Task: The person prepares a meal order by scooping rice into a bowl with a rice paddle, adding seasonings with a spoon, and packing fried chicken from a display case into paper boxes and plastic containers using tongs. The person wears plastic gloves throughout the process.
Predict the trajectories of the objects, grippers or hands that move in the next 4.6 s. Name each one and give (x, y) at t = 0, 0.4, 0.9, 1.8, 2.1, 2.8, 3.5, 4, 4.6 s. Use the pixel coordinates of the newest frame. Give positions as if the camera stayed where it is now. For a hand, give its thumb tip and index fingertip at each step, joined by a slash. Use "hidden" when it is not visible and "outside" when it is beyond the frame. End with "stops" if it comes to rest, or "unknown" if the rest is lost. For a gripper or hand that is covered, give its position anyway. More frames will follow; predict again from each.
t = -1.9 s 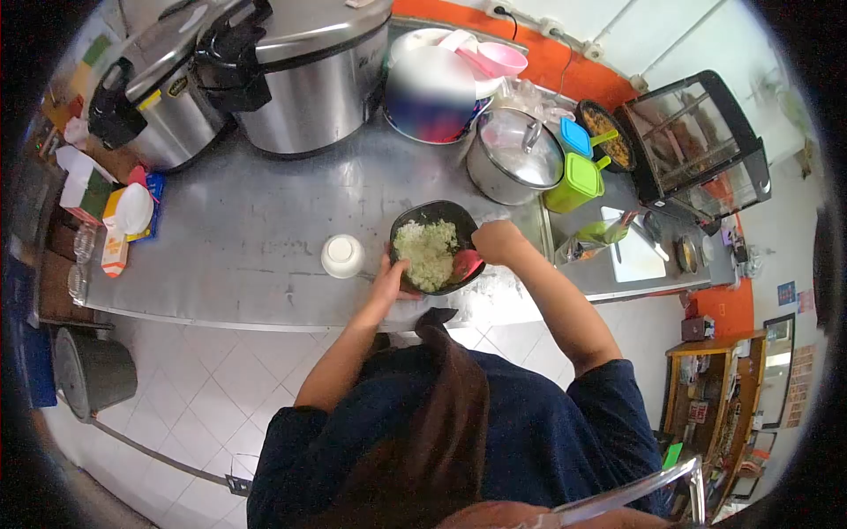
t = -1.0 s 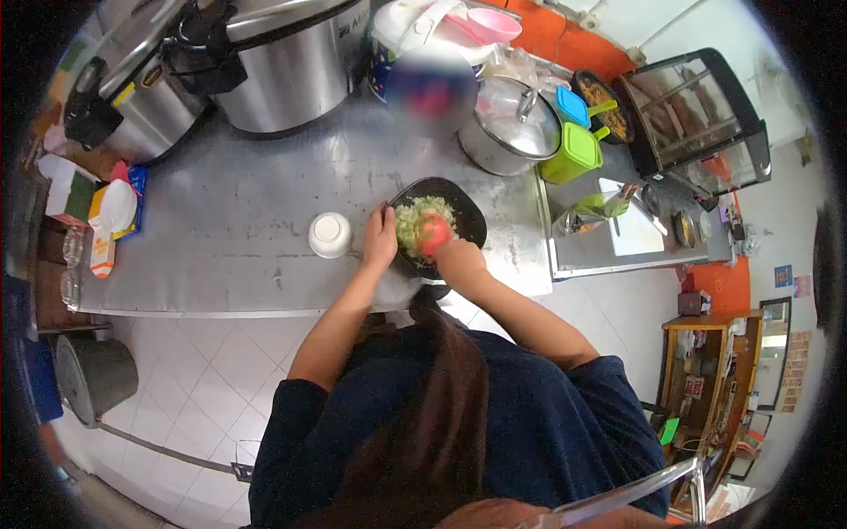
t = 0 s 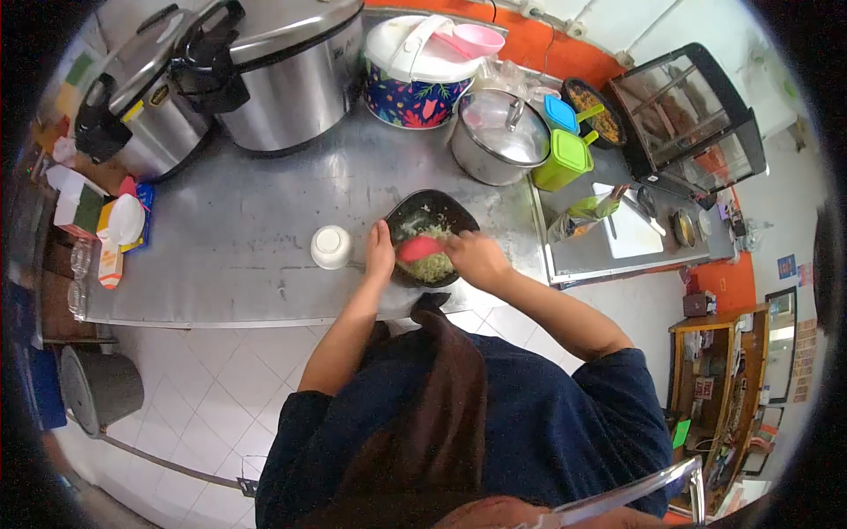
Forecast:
black mixing bowl: (431, 238) (429, 242) (436, 244) (432, 244) (435, 245) (445, 257) (444, 257) (444, 252) (444, 247)
pink rice paddle: (422, 247) (430, 221) (436, 270) (447, 233) (444, 235) (433, 233) (444, 228) (459, 285) (455, 234)
left hand: (385, 224)/(384, 219) (389, 228)/(385, 219) (390, 238)/(391, 228) (390, 235)/(391, 230) (392, 233)/(393, 227) (407, 229)/(407, 224) (407, 230)/(406, 225) (399, 236)/(399, 230) (398, 240)/(397, 234)
right hand: (455, 257)/(444, 244) (456, 234)/(453, 223) (452, 270)/(463, 279) (458, 241)/(465, 241) (468, 249)/(471, 251) (466, 236)/(469, 235) (474, 245)/(474, 243) (476, 287)/(485, 293) (480, 244)/(478, 249)

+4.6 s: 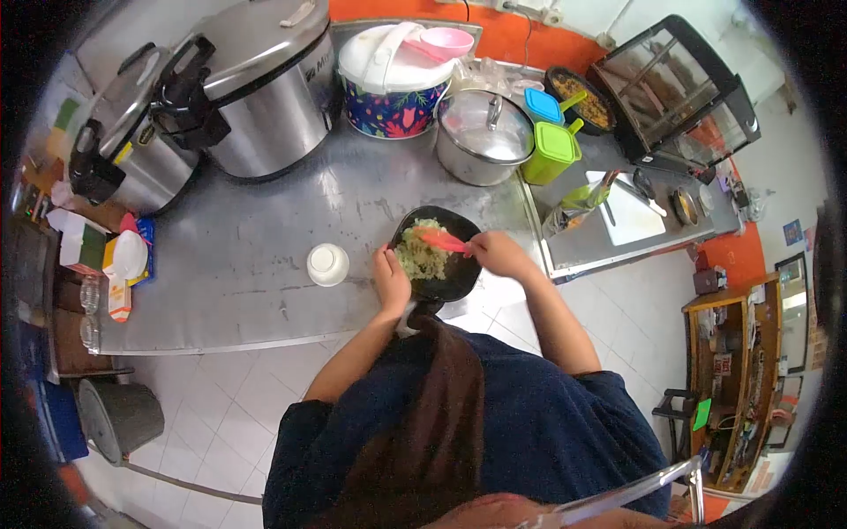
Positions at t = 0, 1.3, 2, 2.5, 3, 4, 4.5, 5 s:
pink rice paddle: (445, 241) (439, 221) stops
pink printed plastic packet: hidden (64, 191) (64, 191) (56, 210) (129, 310) (156, 305) (87, 241) (113, 234)
small brown paper box: hidden hidden hidden (39, 215) (83, 186) (59, 173) (38, 259) (102, 289)
left hand: (389, 252)/(388, 245) (348, 434)/(342, 432) (206, 451)/(207, 451) (78, 358)/(76, 355) (76, 180)/(82, 174) (43, 168)/(43, 167) (25, 260)/(26, 260) unknown
right hand: (470, 248)/(469, 253) (238, 346)/(225, 346) (55, 212)/(47, 194) (48, 211)/(46, 202) (98, 303)/(113, 300) (101, 304)/(109, 291) (34, 297)/(26, 260) (89, 320)/(85, 315)

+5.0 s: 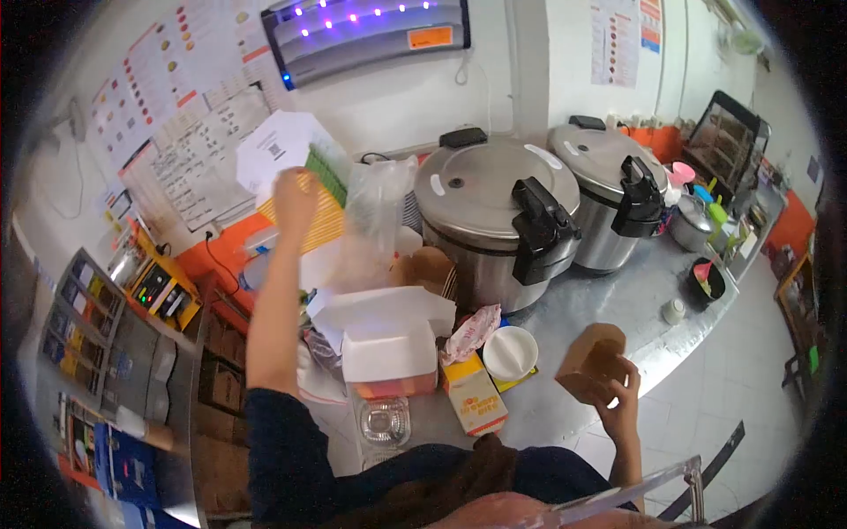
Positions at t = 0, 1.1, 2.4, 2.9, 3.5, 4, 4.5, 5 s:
pink rice paddle: (703, 272) (703, 272) (703, 272) (703, 272) (703, 272) (713, 269) (708, 286) (706, 293)
small white bowl: (672, 311) (672, 311) (672, 311) (674, 289) (676, 265) stops
small brown paper box: (592, 364) (571, 371) (604, 328) stops
white printed takeaway box with lid: (299, 161) (301, 160) (594, 290) (677, 334) (661, 264) stops
left hand: (313, 176)/(303, 171) (302, 164)/(304, 165) (624, 397)/(652, 367) (696, 365)/(695, 357) (692, 281)/(688, 268) (702, 293)/(692, 292) (702, 298)/(693, 294) (708, 287)/(698, 281)
right hand: (594, 399)/(606, 388) (577, 391)/(584, 381) (628, 359)/(639, 343) (713, 409)/(712, 401) (725, 292)/(724, 280) (723, 272)/(723, 273) (722, 288)/(716, 280) (715, 294)/(712, 295)

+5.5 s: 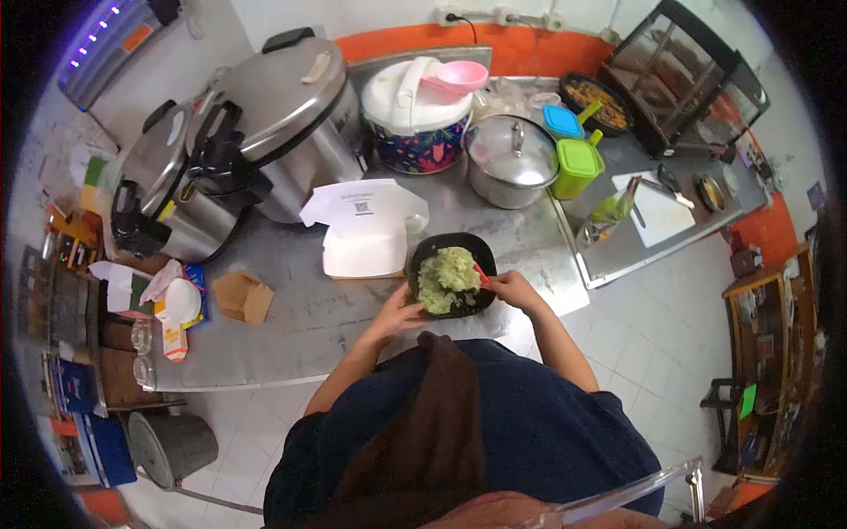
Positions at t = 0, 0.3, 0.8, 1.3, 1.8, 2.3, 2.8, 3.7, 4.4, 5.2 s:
black mixing bowl: (451, 275) (451, 277) (451, 277) (451, 277) (451, 277) (451, 277) (457, 289) (482, 277) (454, 278) (448, 277)
pink rice paddle: (474, 275) (487, 276) (484, 282) (488, 266) (439, 255) (459, 282) (468, 271) (470, 302) (480, 285) (355, 310)
small brown paper box: (242, 296) (242, 296) (248, 294) (397, 267) (408, 284) (353, 302) stops
left hand: (422, 304)/(412, 281) (285, 320)/(242, 339) (260, 313)/(218, 305) (390, 297)/(354, 235) (412, 327)/(388, 275) (369, 336)/(329, 339) (439, 315)/(423, 306) (458, 274)/(442, 256) (412, 296)/(410, 296) (374, 329)/(325, 302)
right hand: (483, 285)/(483, 286) (496, 283)/(493, 287) (493, 291)/(493, 294) (504, 275)/(503, 278) (472, 273)/(464, 258) (482, 291)/(475, 273) (487, 298)/(482, 279) (482, 321)/(483, 311) (494, 297)/(486, 299) (372, 302)/(365, 297)

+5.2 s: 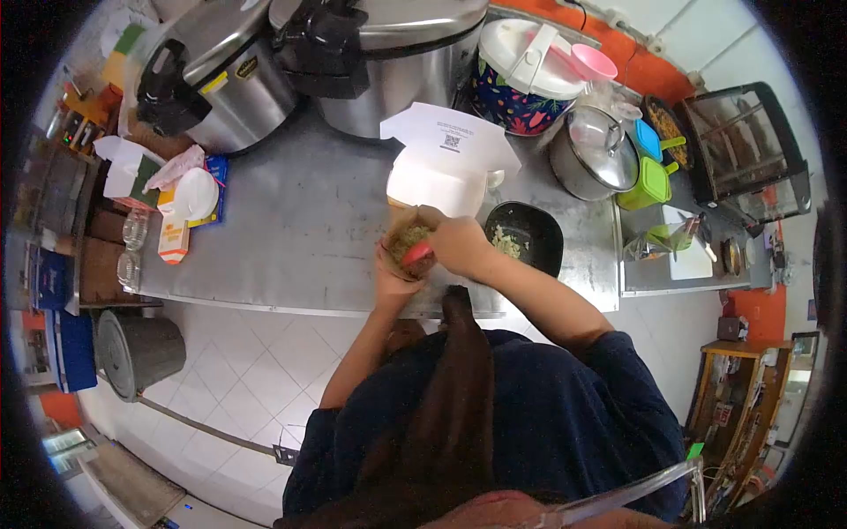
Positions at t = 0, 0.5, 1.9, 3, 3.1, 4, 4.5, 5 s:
pink rice paddle: (418, 251) (535, 233) (523, 277) (538, 236) (530, 231) (415, 247) (461, 242) (539, 203)
small brown paper box: (413, 242) (418, 244) (418, 244) (418, 244) (418, 244) (412, 242) (413, 243) (377, 241)
left hand: (433, 277)/(384, 233) (453, 305)/(442, 295) (489, 267)/(477, 245) (502, 278)/(486, 250) (499, 270)/(486, 251) (427, 271)/(393, 230) (425, 281)/(398, 235) (397, 276)/(378, 246)
right hand: (447, 248)/(438, 240) (555, 257)/(544, 246) (540, 309)/(542, 281) (552, 264)/(545, 262) (548, 260)/(539, 250) (437, 249)/(439, 246) (494, 258)/(480, 251) (558, 260)/(562, 259)

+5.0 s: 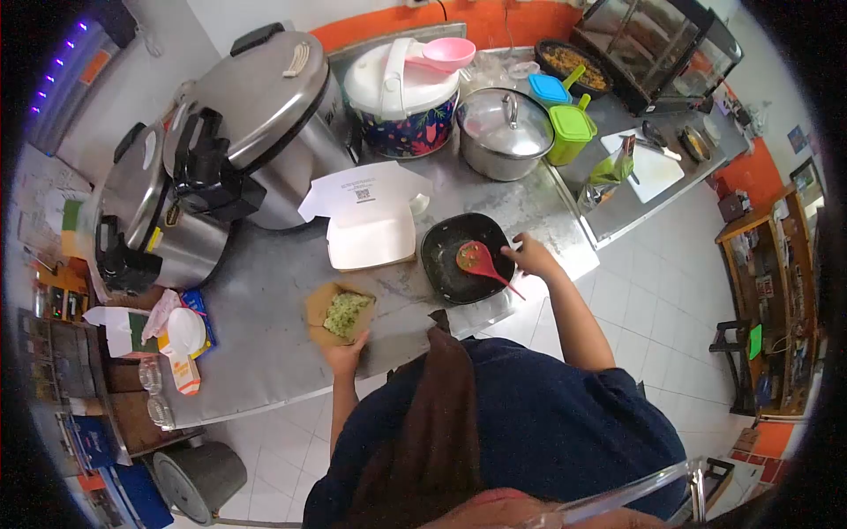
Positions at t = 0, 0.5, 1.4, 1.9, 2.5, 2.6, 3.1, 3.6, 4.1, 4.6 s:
black mixing bowl: (467, 258) (456, 204) (453, 200) (453, 200) hidden hidden hidden hidden hidden hidden
small brown paper box: (339, 313) (312, 302) (447, 280) (664, 250) (684, 137) (680, 126) (682, 115) stops
white printed takeaway box with lid: (367, 220) (367, 220) (614, 246) (692, 332) (717, 211) (712, 194) (684, 165) (683, 149) (698, 133) (698, 133)
steel bowl of noodles: (693, 144) (693, 144) (693, 144) (693, 144) (693, 144) (693, 144) (693, 144) (696, 150) (715, 154) (716, 154)
metal spoon: hidden hidden hidden hidden (700, 148) (700, 148) (700, 148) (700, 148) (725, 152) (726, 156)
left hand: (369, 335)/(344, 316) (320, 319)/(286, 321) (407, 275)/(408, 266) (644, 244)/(642, 249) (674, 137)/(671, 138) (672, 126)/(667, 128) (676, 156)/(670, 156) (686, 161)/(682, 161) (718, 158)/(713, 165) (711, 159)/(709, 160)
right hand: (507, 252)/(513, 248) (495, 192)/(500, 184) (628, 317)/(617, 322) (685, 378)/(679, 381) (725, 247)/(720, 252) (723, 227)/(720, 232) (717, 151)/(718, 154) (707, 157)/(707, 157) (724, 161)/(727, 160) (727, 164)/(726, 164)

